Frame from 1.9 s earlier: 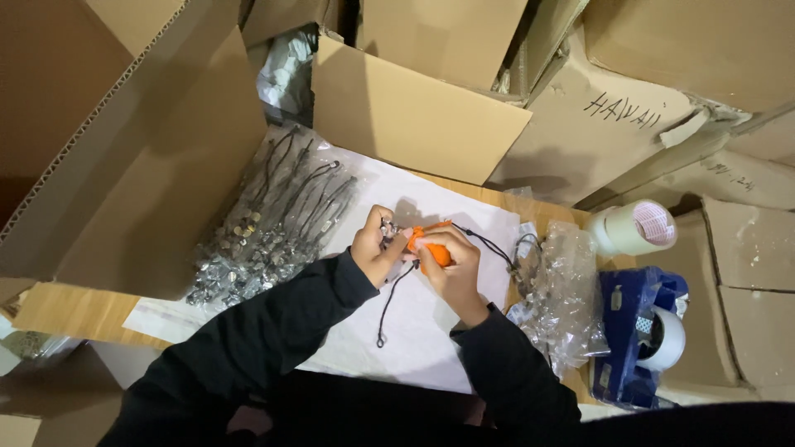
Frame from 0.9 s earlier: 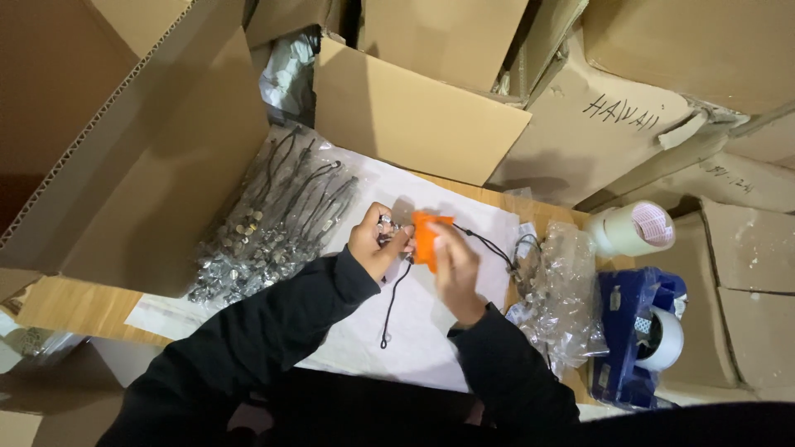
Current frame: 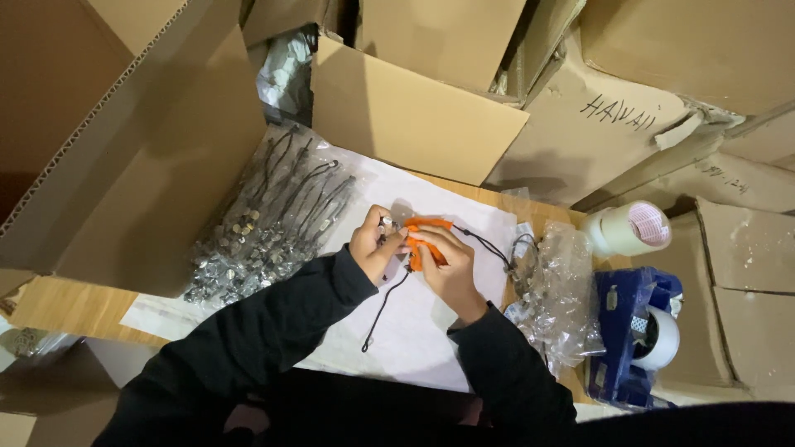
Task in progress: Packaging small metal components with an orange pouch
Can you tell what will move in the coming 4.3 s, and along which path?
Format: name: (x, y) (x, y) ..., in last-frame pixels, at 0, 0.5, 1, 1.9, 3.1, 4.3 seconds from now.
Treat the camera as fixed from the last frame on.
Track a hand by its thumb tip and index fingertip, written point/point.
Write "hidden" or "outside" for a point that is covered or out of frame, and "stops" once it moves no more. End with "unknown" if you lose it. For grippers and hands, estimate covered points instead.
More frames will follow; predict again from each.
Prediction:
orange cloth pouch: (425, 243) (429, 243) (421, 236) (441, 242) (427, 246) (424, 247)
left hand: (401, 229)/(392, 228) (401, 229)/(392, 225) (393, 228)/(393, 231) (416, 240)/(409, 239) (406, 229)/(410, 221) (403, 234)/(408, 220)
right hand: (418, 241)/(411, 235) (440, 230)/(438, 226) (400, 249)/(396, 242) (454, 217)/(456, 223) (417, 240)/(419, 233) (415, 239)/(416, 227)

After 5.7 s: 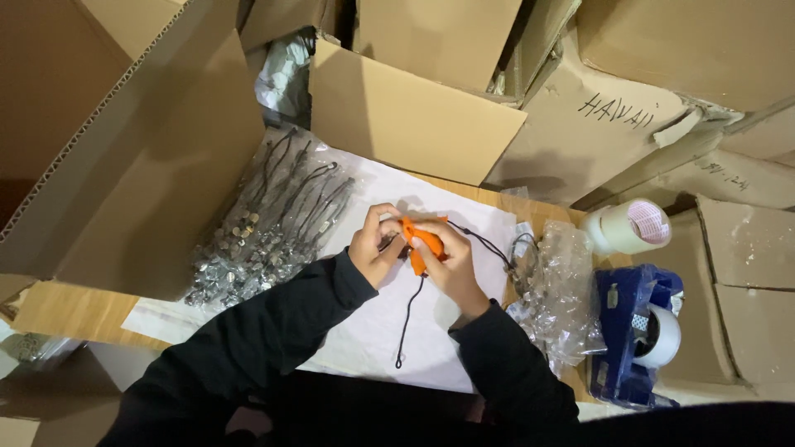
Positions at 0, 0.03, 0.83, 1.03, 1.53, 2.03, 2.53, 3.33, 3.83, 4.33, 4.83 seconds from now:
orange cloth pouch: (424, 245) (424, 244) (427, 248) (429, 250) (423, 244) (430, 244) (425, 246) (431, 245) (430, 246) (428, 246) (447, 236)
left hand: (402, 238)/(398, 217) (402, 238)/(398, 216) (403, 230)/(392, 216) (407, 232)/(394, 220) (406, 239)/(401, 215) (409, 238)/(414, 219) (403, 233)/(407, 223) (412, 251)/(414, 214) (401, 225)/(402, 219) (385, 225)/(390, 203) (394, 232)/(405, 220)
right hand: (414, 240)/(415, 229) (413, 241)/(415, 229) (419, 238)/(421, 230) (414, 244)/(427, 242) (410, 239)/(404, 228) (417, 237)/(418, 230) (417, 237)/(409, 228) (415, 235)/(414, 231) (403, 243)/(410, 236) (436, 229)/(438, 229) (467, 215)/(470, 213)

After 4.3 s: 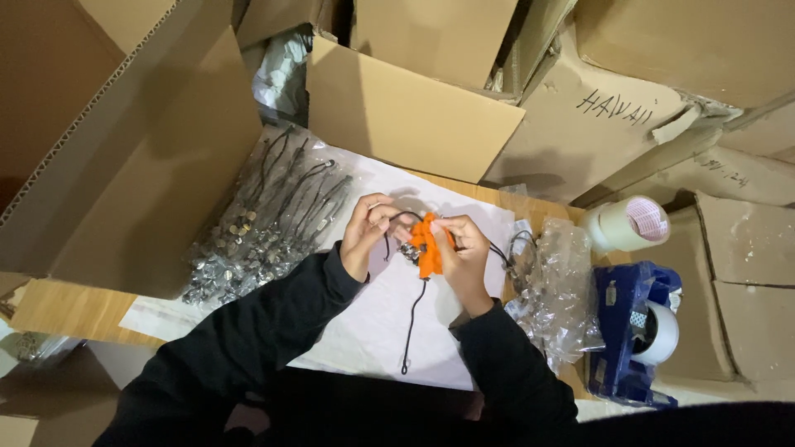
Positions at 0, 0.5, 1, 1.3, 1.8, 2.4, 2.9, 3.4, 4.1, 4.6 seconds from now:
orange cloth pouch: (427, 245) (447, 235) (423, 259) (421, 258) (429, 256) (420, 244) (421, 249) (429, 253) (476, 235) (466, 237)
black cord necklace with metal charms: (409, 251) (409, 252) (409, 255) (403, 259) (410, 262) (403, 258) (408, 257) (412, 257) (400, 256) (386, 257)
left hand: (384, 223)/(390, 201) (393, 231)/(404, 219) (407, 250)/(420, 234) (405, 242)/(418, 234) (417, 244)/(415, 241) (406, 232)/(406, 237) (410, 242)/(401, 252) (417, 247)/(413, 259) (408, 243)/(401, 259) (395, 229)/(389, 250)
right hand: (436, 228)/(437, 227) (466, 214)/(469, 211) (408, 248)/(419, 213) (408, 247)/(416, 224) (432, 228)/(430, 222) (423, 234)/(428, 221) (416, 241)/(415, 237) (444, 232)/(439, 243) (526, 209)/(514, 215) (512, 203)/(504, 203)

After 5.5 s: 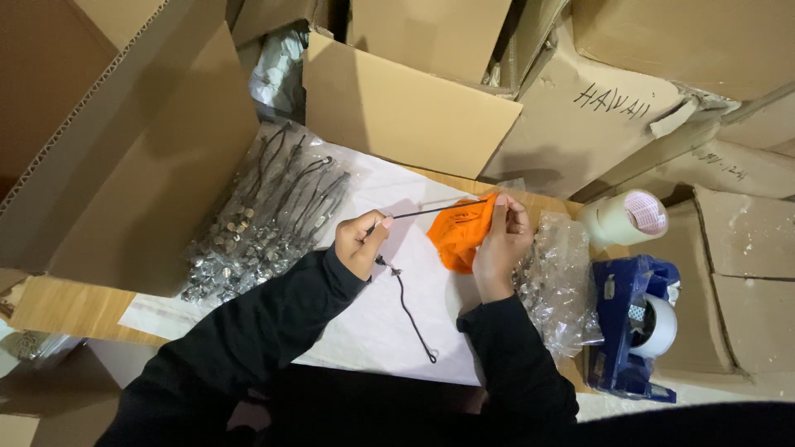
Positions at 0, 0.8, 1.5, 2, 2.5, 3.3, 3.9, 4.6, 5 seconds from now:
orange cloth pouch: (462, 231) (459, 234) (460, 236) (435, 234) (425, 246) stops
black cord necklace with metal charms: (379, 253) (376, 254) (375, 254) (374, 256) (389, 258) (422, 289) (408, 305) (421, 297) (411, 302)
left hand: (389, 220)/(384, 240) (382, 215)/(380, 237) (372, 211)/(373, 235) (369, 209)/(370, 234) (405, 233)/(388, 256) (423, 292)/(418, 307) (412, 324)/(433, 317) (423, 305)/(419, 295) (436, 278)/(431, 277)
right hand: (503, 198)/(501, 198) (499, 199)/(502, 201) (500, 197)/(506, 205) (415, 230)/(423, 214) (400, 249)/(402, 215) (451, 229)/(438, 229) (422, 243)/(427, 235) (438, 236)/(443, 215) (442, 233)/(442, 221)

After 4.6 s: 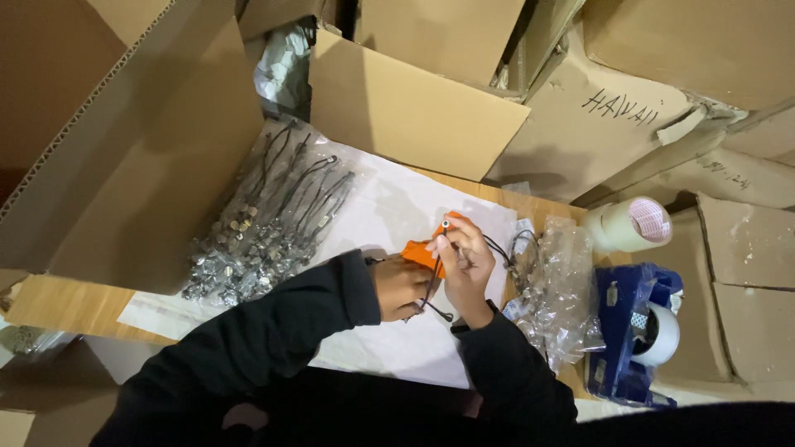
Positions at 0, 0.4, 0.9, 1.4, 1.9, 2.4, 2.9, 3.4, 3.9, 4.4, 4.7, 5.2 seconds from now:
black cord necklace with metal charms: (424, 299) (414, 304) (406, 289) (405, 289) (405, 289) (405, 289) (405, 289) (407, 289) (411, 280) (422, 271) stops
left hand: (425, 307)/(421, 297) (440, 280)/(434, 279) (411, 232)/(417, 226) (419, 237)/(429, 226) (419, 239)/(432, 231) (416, 234)/(429, 227) (418, 239)/(424, 234) (415, 237)/(419, 235) (413, 245)/(417, 244) (421, 265)/(429, 255) (422, 269)/(425, 273) (422, 260)/(426, 268)
right hand: (443, 238)/(449, 217) (447, 235)/(448, 223) (450, 229)/(446, 226) (437, 231)/(439, 231) (434, 235)/(435, 227) (431, 232)/(436, 236) (424, 239)/(425, 234) (425, 242)/(425, 237) (421, 249)/(422, 244) (434, 252)/(435, 247) (430, 265)/(432, 263) (425, 280)/(425, 277)

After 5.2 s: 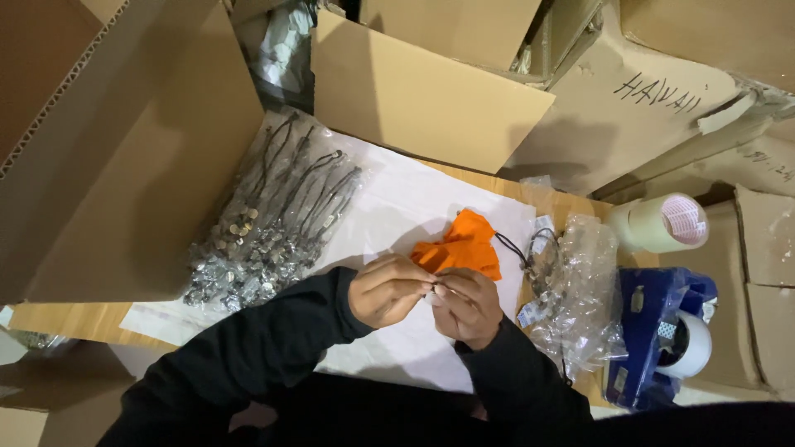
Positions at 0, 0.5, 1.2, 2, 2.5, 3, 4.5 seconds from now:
black cord necklace with metal charms: (434, 289) (439, 283) (474, 248) (455, 274) (414, 278) (393, 254) (402, 249)
left hand: (430, 277)/(435, 286) (435, 285)/(441, 275) (444, 265)/(444, 267) (455, 276)/(458, 263) (412, 285)/(414, 275) (577, 353)/(580, 329) (504, 113)/(507, 152)
right hand: (434, 290)/(434, 289) (443, 276)/(449, 274) (536, 227)/(548, 227) (448, 272)/(448, 247) (440, 301)/(447, 288) (425, 262)/(434, 270) (416, 250)/(419, 249)

